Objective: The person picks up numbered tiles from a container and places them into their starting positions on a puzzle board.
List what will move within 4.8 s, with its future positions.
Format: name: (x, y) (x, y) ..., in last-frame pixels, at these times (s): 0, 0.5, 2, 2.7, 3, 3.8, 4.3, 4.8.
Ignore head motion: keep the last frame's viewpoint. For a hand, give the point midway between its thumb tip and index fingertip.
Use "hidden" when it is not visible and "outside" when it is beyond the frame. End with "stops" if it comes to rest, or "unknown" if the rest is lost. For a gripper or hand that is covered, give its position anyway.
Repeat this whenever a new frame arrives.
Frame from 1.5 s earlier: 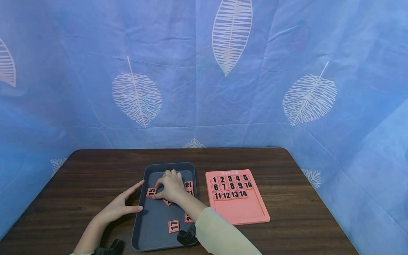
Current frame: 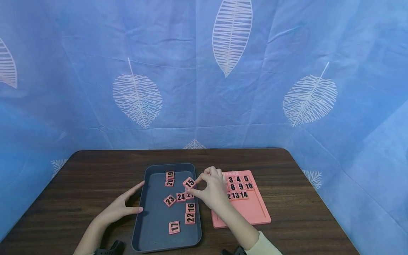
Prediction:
pink tile number 15: (189, 183) (216, 185) (252, 194) stops
right hand: (195, 188) (221, 191) (259, 199) (253, 194) (238, 195) (198, 202) (194, 207) (195, 209)

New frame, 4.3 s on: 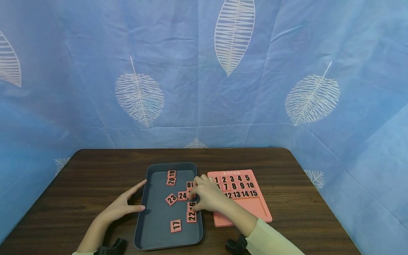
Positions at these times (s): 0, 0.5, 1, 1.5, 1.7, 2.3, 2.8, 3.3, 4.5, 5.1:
pink tile number 16: (192, 206) (192, 206) (191, 205) (191, 201) (194, 199) (216, 199) (223, 206) stops
right hand: (195, 206) (197, 208) (196, 209) (196, 205) (200, 203) (221, 202) (229, 211) (228, 210) (221, 198) (202, 197)

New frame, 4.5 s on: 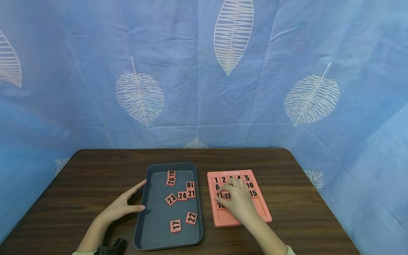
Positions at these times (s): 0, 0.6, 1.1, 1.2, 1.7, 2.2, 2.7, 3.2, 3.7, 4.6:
pink tile number 17: (175, 226) (175, 226) (175, 226) (175, 226) (175, 226) (175, 227) (184, 219) (185, 204) stops
right hand: (221, 197) (202, 197) (185, 216) (183, 220) (179, 230) (179, 231) (188, 224) (206, 212) (193, 204) (191, 207)

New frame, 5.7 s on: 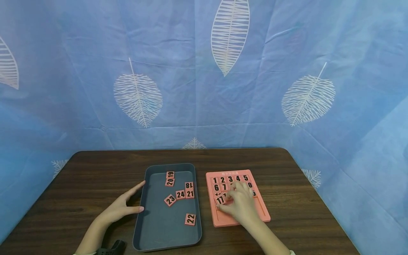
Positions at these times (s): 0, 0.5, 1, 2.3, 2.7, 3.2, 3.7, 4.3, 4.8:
pink tile number 17: (220, 200) (230, 203) (229, 204) hidden hidden (229, 204) stops
right hand: (226, 206) (235, 209) (236, 210) (210, 190) (198, 182) (191, 183) (191, 186) stops

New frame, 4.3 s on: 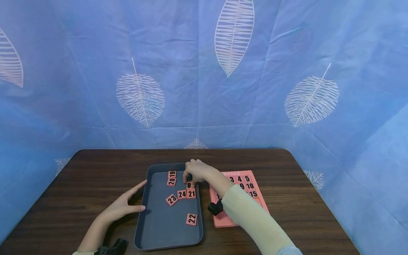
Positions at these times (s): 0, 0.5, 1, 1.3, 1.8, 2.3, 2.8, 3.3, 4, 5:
pink tile number 18: (191, 185) (191, 185) (190, 185) (190, 184) (188, 182) (196, 181) (213, 186) (233, 193) (243, 200) (238, 202)
right hand: (192, 186) (192, 186) (193, 187) (193, 187) (191, 184) (200, 183) (218, 188) (237, 197) (248, 205) (246, 206)

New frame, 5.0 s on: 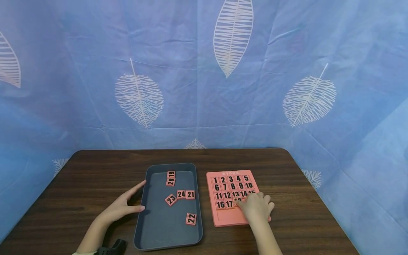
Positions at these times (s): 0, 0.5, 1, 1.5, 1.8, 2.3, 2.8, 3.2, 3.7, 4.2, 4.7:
right hand: (245, 205) (247, 205) (247, 205) (235, 190) (215, 180) (188, 174) (178, 172) (178, 172) (177, 175) (177, 177) (180, 172)

